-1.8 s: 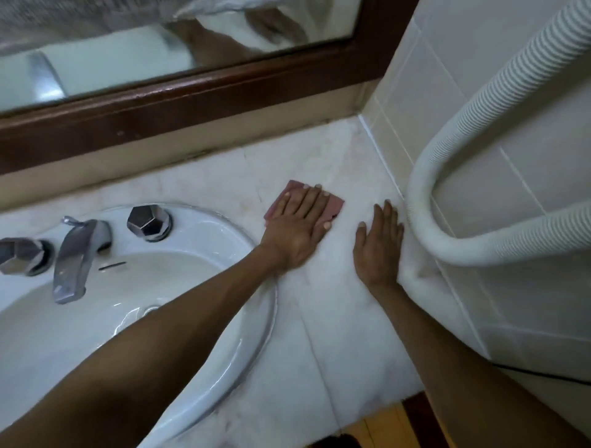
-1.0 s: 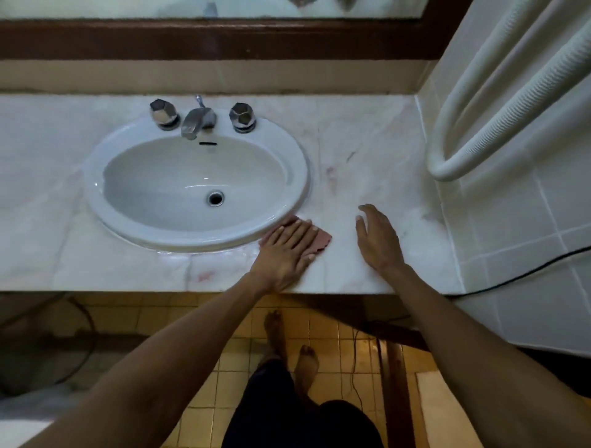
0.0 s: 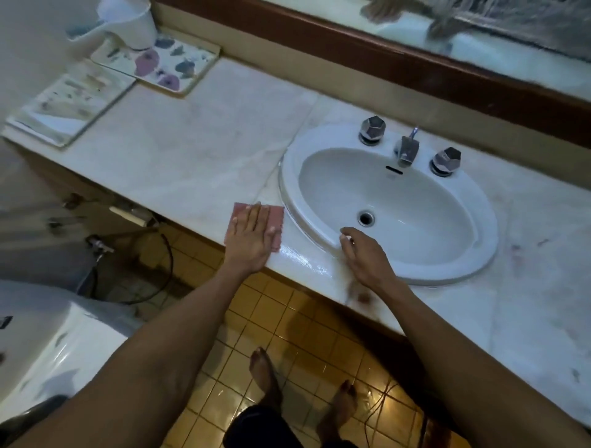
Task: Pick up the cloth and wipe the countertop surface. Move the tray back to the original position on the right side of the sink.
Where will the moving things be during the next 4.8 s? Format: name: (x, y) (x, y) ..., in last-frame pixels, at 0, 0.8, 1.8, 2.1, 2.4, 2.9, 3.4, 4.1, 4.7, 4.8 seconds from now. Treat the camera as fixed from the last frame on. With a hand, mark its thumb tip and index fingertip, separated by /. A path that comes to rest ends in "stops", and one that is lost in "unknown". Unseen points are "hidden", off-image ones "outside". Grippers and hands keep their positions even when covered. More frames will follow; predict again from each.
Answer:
dusty red cloth: (256, 226) (250, 191) (208, 134) (224, 101) (225, 96) stops
white tray of toiletries: (71, 102) (71, 102) (71, 102) (71, 102) (71, 102) (71, 102) (71, 98) (84, 128) (129, 119) (147, 118)
left hand: (270, 227)/(262, 207) (265, 196)/(264, 177) (218, 139)/(224, 129) (234, 103)/(237, 91) (236, 98)/(238, 86) (133, 81)/(139, 81) (44, 119)/(5, 116) (35, 140)/outside (73, 124)/(53, 96) (92, 121)/(74, 90)
right hand: (344, 237)/(341, 232) (288, 180)/(295, 175) (261, 126)/(273, 117) (253, 115)/(271, 111) (252, 115)/(270, 110) (196, 76)/(196, 78) (105, 78)/(110, 76) (86, 99)/(112, 92) (134, 94)/(155, 78) (154, 96)/(179, 77)

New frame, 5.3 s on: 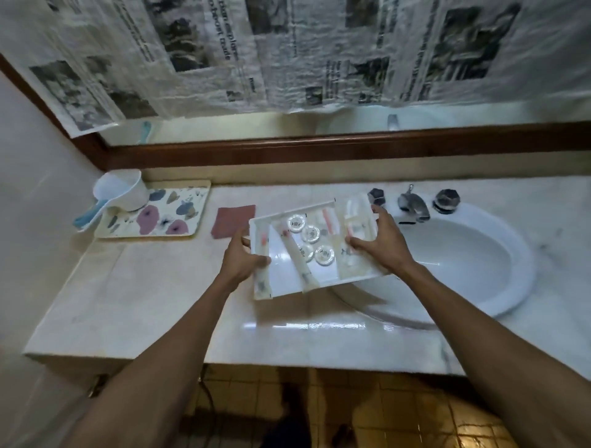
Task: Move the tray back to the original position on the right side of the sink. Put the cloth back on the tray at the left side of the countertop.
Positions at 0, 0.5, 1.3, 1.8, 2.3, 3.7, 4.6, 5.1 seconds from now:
white tray of toiletries: (317, 247) (443, 213) (562, 191) (577, 189) (582, 182) (589, 177) hidden hidden
left hand: (270, 261)/(251, 231) (387, 213)/(377, 180) (501, 195)/(478, 172) (519, 199)/(492, 176) (518, 198)/(492, 175) (373, 208)/(370, 193) (226, 218)/(216, 218) (227, 210)/(223, 210)
right hand: (346, 238)/(369, 208) (486, 212)/(517, 199) outside outside outside (417, 191)/(414, 182) (273, 220)/(275, 212) (265, 219)/(269, 206)

